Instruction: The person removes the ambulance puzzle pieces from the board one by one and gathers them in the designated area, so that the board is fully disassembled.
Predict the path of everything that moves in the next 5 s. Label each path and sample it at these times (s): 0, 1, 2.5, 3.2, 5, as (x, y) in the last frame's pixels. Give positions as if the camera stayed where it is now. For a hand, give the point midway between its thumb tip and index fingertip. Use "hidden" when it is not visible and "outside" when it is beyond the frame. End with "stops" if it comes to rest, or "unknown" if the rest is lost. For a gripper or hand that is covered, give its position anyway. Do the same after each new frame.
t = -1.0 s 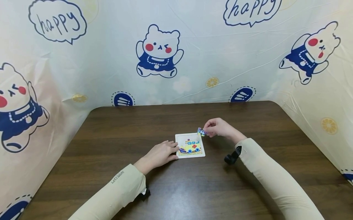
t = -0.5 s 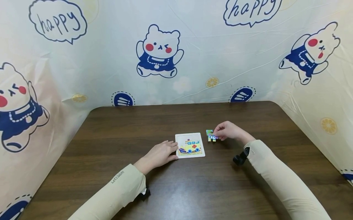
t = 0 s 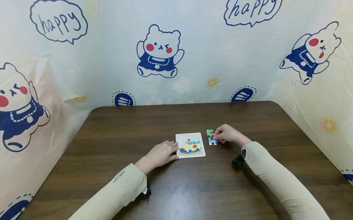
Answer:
yellow puzzle piece with ambulance door window: (190, 144) (190, 144) (190, 144) (189, 144) (204, 133)
right hand: (210, 139) (207, 136) (185, 142) (184, 144) (202, 131)

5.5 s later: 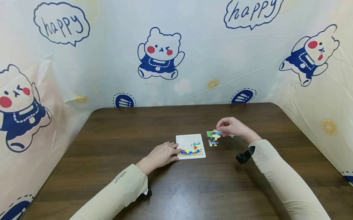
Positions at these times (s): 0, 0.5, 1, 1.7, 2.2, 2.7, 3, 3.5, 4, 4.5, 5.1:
yellow puzzle piece with ambulance door window: (217, 134) (224, 141) (224, 142) stops
right hand: (213, 129) (219, 134) (218, 137) (218, 137) (211, 134) (198, 138) (193, 142) (190, 146) (190, 146) (191, 144) (195, 144)

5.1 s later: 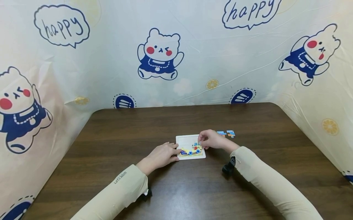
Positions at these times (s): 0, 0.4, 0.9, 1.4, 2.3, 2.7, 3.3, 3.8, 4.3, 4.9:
puzzle piece with red cross: (197, 146) (201, 144) (211, 140) (222, 137) (233, 142) stops
right hand: (194, 144) (198, 141) (208, 136) (220, 134) (231, 138) (231, 139) (230, 139) (229, 135) (214, 133) (194, 138)

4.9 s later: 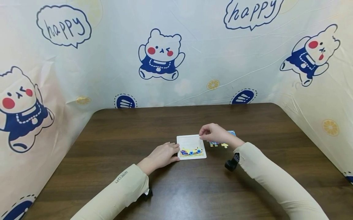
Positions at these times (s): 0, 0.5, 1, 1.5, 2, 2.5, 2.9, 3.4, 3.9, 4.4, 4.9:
corner puzzle piece with blue bumper: (184, 153) (184, 153) (184, 153) (184, 153) (184, 151) (185, 151) (186, 150) (192, 147) (202, 144) (212, 147) (216, 151)
right hand: (195, 138) (186, 143) (182, 150) (181, 153) (181, 151) (182, 151) (183, 150) (190, 145) (200, 143) (209, 144) (214, 148)

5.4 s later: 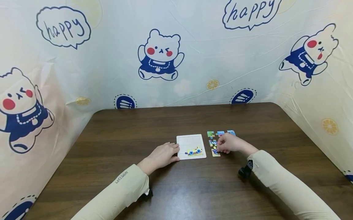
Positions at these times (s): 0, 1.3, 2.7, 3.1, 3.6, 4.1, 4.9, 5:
right hand: (214, 150) (203, 144) (188, 151) (189, 152) (189, 151) stops

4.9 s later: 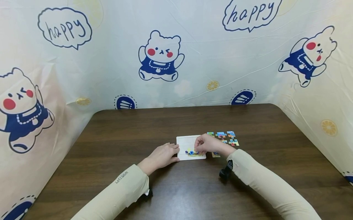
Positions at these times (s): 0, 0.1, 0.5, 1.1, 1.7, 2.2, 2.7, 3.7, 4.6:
yellow puzzle piece with blue wheel and dark tab: (191, 153) (192, 152) (195, 150) (206, 147) (219, 146) (226, 152) stops
right hand: (190, 150) (191, 150) (194, 148) (205, 145) (218, 144) (225, 148) (225, 149) (223, 146) (203, 144)

